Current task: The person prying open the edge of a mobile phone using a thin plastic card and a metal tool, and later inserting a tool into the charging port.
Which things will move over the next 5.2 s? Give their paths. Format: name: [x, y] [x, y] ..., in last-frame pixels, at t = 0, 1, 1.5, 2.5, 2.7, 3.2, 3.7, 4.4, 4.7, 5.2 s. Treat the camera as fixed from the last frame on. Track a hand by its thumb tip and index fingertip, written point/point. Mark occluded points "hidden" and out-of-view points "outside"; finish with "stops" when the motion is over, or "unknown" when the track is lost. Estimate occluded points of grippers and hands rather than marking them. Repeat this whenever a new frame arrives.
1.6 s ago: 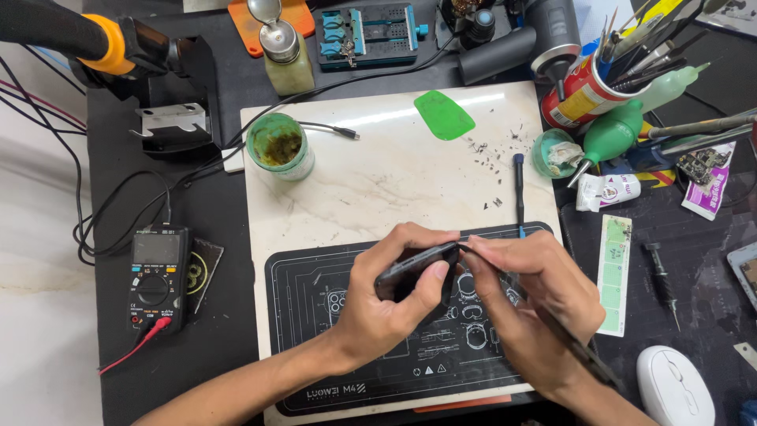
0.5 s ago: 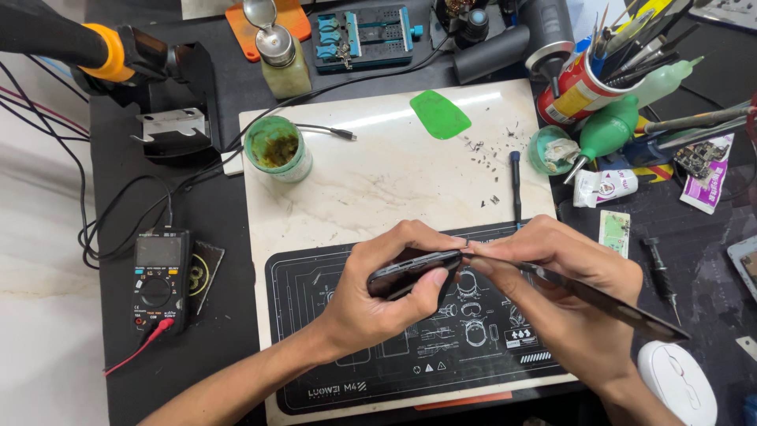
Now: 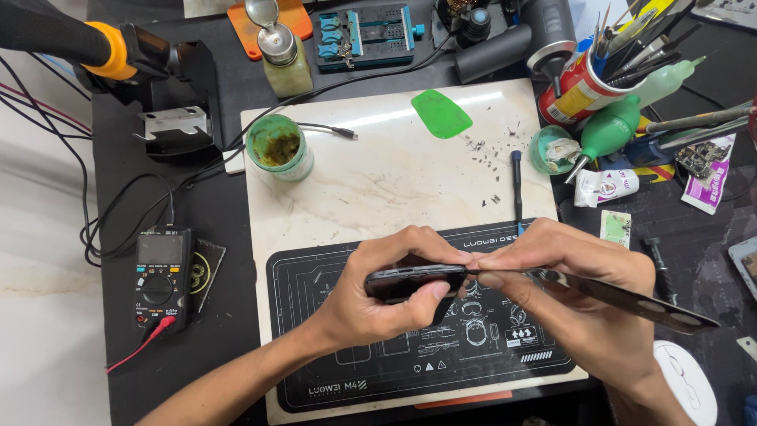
dark smartphone: [416, 284] [384, 230] [376, 225] [386, 228] [383, 226] [387, 225] [384, 226] [384, 223] [383, 221] [374, 217]
flat metal pry tool: [597, 291] [472, 265] [464, 265] [473, 261] [466, 259] [485, 245] [496, 239] [478, 244] [469, 255] [467, 265]
left hand: [437, 289]/[460, 267] [396, 214]/[399, 193] [381, 198]/[388, 175] [395, 206]/[403, 181] [391, 204]/[398, 178] [399, 206]/[408, 180] [392, 197]/[396, 173] [397, 207]/[402, 182] [394, 206]/[398, 180] [372, 177]/[377, 159]
right hand: [491, 278]/[491, 260] [425, 233]/[427, 220] [423, 240]/[424, 229] [429, 232]/[428, 223] [427, 229]/[430, 221] [432, 226]/[434, 221] [442, 216]/[443, 210] [428, 218]/[429, 212] [424, 224]/[428, 214] [431, 247]/[433, 242]

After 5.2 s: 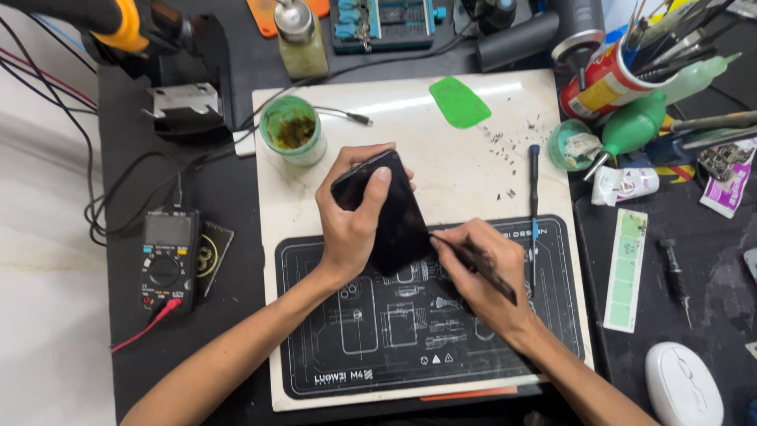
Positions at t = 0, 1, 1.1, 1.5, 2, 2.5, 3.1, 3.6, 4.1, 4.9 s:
flat metal pry tool: [475, 265] [437, 200] [436, 200] [458, 230] [477, 278] [471, 276] [469, 278] [461, 254] [462, 253] [458, 239]
left hand: [385, 171]/[390, 152] [366, 158]/[374, 143] [368, 162]/[375, 144] [376, 162]/[387, 145] [372, 160]/[385, 145] stops
right hand: [440, 245]/[442, 240] [399, 178]/[403, 173] [398, 179]/[401, 172] [417, 208]/[420, 199] [436, 248]/[440, 244] [432, 250]/[436, 250] [431, 247]/[435, 247] [428, 234]/[434, 234] [428, 230]/[434, 230] [424, 218]/[430, 216]

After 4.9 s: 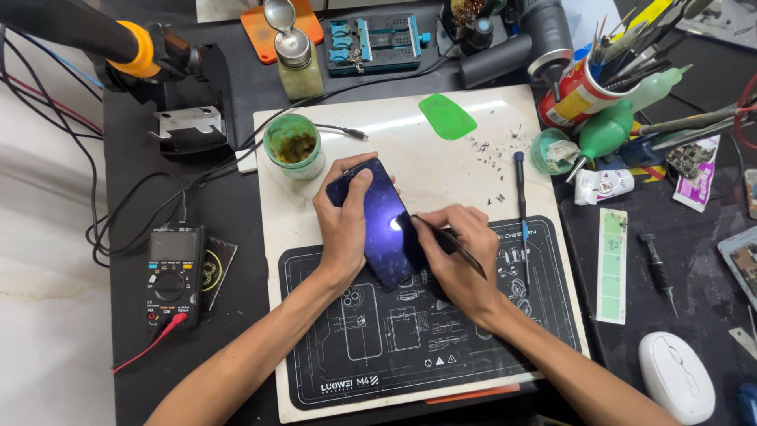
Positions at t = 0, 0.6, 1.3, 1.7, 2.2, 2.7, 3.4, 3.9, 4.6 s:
dark smartphone: [378, 222] [379, 222] [385, 221] [391, 225] [495, 264] [446, 246] [396, 253] [399, 253] [395, 258]
flat metal pry tool: [452, 244] [445, 236] [454, 242] [589, 327] [655, 363] [603, 288] [508, 233] [511, 235] [499, 240]
left hand: [368, 171]/[375, 158] [368, 169]/[375, 157] [373, 168]/[382, 156] [382, 175]/[388, 160] [512, 213]/[518, 201] [442, 190]/[450, 178] [425, 213]/[435, 211] [426, 231]/[435, 217] [429, 233]/[433, 221]
right hand: [419, 226]/[424, 223] [414, 220]/[422, 219] [422, 227]/[427, 222] [543, 297]/[554, 280] [609, 328]/[612, 316] [557, 263]/[551, 248] [467, 221]/[466, 210] [463, 225]/[459, 216] [457, 232]/[456, 219]

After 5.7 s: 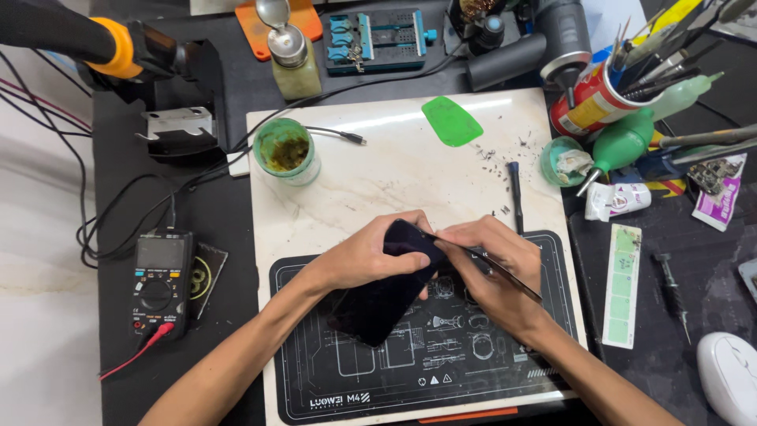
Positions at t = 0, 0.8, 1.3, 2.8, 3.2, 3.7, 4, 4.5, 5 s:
dark smartphone: [388, 283] [388, 284] [386, 286] [384, 286] [393, 292] [403, 284] [406, 290] [407, 296] [407, 298]
flat metal pry tool: [490, 264] [494, 270] [493, 266] [485, 258] [551, 286] [540, 288] [549, 288] [527, 286] [518, 288]
left hand: [427, 261]/[430, 252] [426, 265]/[427, 256] [426, 263]/[427, 256] [427, 263]/[425, 256] [436, 277]/[420, 244] [451, 299]/[439, 220] [449, 322]/[464, 249] [450, 325]/[427, 257] [452, 325]/[427, 255]
right hand: [445, 248]/[442, 234] [447, 251]/[446, 239] [447, 253]/[446, 239] [441, 246]/[441, 236] [504, 270]/[499, 258] [496, 273]/[493, 261] [502, 273]/[501, 260] [478, 272]/[482, 272] [471, 278]/[472, 274]

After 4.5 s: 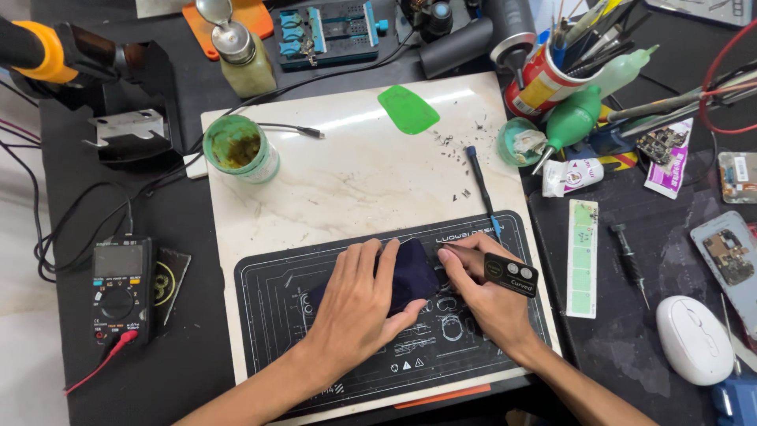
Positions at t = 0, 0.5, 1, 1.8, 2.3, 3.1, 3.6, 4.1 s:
flat metal pry tool: [490, 264] [481, 267] [471, 278] [466, 273] [460, 262] [463, 251] [464, 242] [462, 243]
right hand: [442, 255]/[446, 254] [436, 261]/[437, 257] [433, 262]/[431, 254] [427, 253]/[429, 246] [424, 246]/[426, 241] [422, 244]/[421, 238] [425, 241]/[421, 230] [427, 241]/[424, 231]

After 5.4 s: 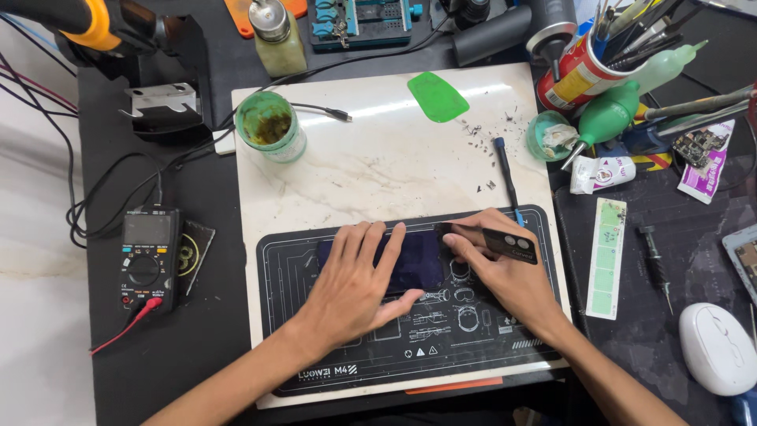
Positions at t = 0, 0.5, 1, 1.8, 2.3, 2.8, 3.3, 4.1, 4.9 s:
dark smartphone: [380, 264] [381, 264] [380, 264] [378, 267] [377, 265] [370, 257] [371, 248] stops
flat metal pry tool: [487, 239] [488, 242] [488, 236] [481, 235] [457, 231] [501, 241] [481, 235] [472, 246] [464, 235]
left hand: [419, 295]/[395, 226] [420, 298]/[395, 229] [419, 300]/[395, 232] [418, 305]/[399, 226] [418, 304]/[394, 225] [415, 287]/[382, 217] [413, 276]/[379, 213] stops
right hand: [450, 242]/[452, 229] [451, 240]/[447, 225] [453, 239]/[444, 227] [448, 238]/[435, 226] [423, 240]/[409, 227] [457, 245]/[459, 237] [439, 233]/[439, 229] [433, 232]/[435, 229] [429, 224]/[429, 215]

